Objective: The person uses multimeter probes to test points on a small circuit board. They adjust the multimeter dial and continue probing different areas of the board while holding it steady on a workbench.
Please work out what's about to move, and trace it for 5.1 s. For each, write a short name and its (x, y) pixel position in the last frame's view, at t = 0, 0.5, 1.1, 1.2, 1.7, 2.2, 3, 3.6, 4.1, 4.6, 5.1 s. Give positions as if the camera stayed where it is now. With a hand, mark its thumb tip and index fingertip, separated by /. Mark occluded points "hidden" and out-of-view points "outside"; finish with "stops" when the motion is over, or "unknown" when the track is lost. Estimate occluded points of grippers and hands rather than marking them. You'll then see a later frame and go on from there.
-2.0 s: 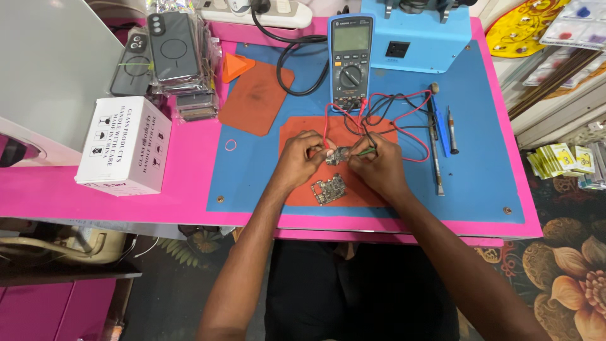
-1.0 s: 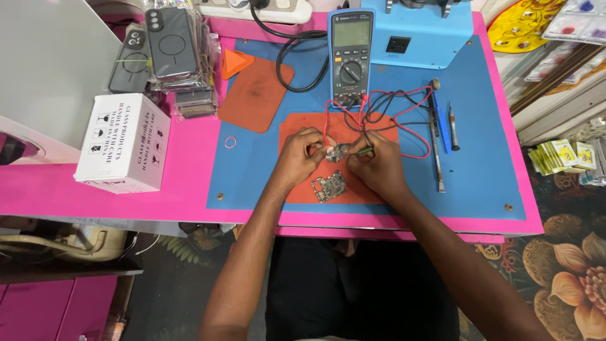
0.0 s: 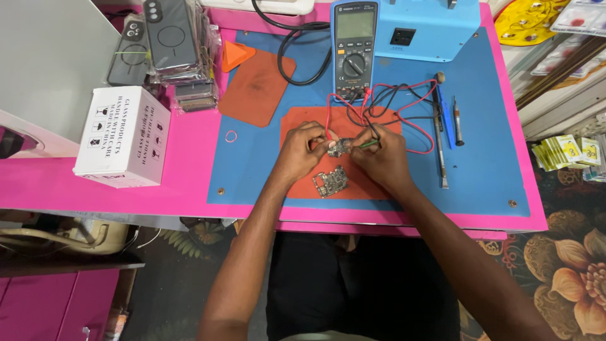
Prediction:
black multimeter probe with green grip: (369, 143) (368, 144) (368, 145) (368, 145) (378, 141) (385, 137) stops
right hand: (351, 148)/(358, 146) (353, 151)/(357, 147) (354, 152)/(357, 148) (354, 151)/(357, 147) (370, 137)/(374, 131) (375, 142)/(381, 126) (357, 75)/(368, 64) (353, 62)/(363, 65) (353, 60)/(365, 65) (346, 55)/(384, 16) (345, 50)/(373, 21)

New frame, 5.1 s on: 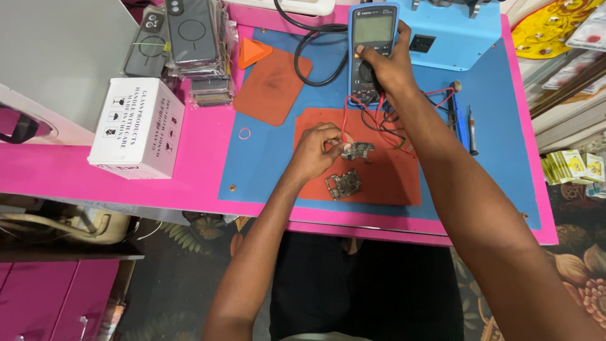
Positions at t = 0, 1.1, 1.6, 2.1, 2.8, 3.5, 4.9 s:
right hand: (362, 52)/(391, 24) (357, 60)/(387, 23) (369, 81)/(382, 68) (371, 75)/(371, 62) (362, 73)/(373, 64) (372, 64)/(382, 65) (367, 65)/(379, 67)

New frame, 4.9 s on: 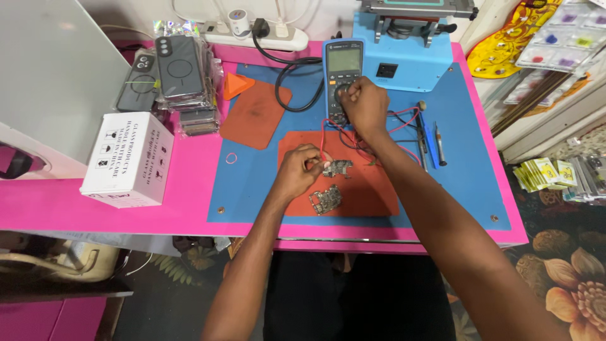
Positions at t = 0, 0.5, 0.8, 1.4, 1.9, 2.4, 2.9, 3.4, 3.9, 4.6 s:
black multimeter probe with green grip: (373, 161) (373, 161) (375, 157) (354, 156) (353, 159) stops
right hand: (342, 92)/(352, 94) (368, 96)/(373, 90) (375, 172)/(377, 159) (346, 161)/(345, 160) (345, 161)/(344, 158) (341, 164)/(342, 154) (343, 165)/(345, 154) (342, 164)/(344, 156) (344, 163)/(345, 155) (343, 168)/(343, 164)

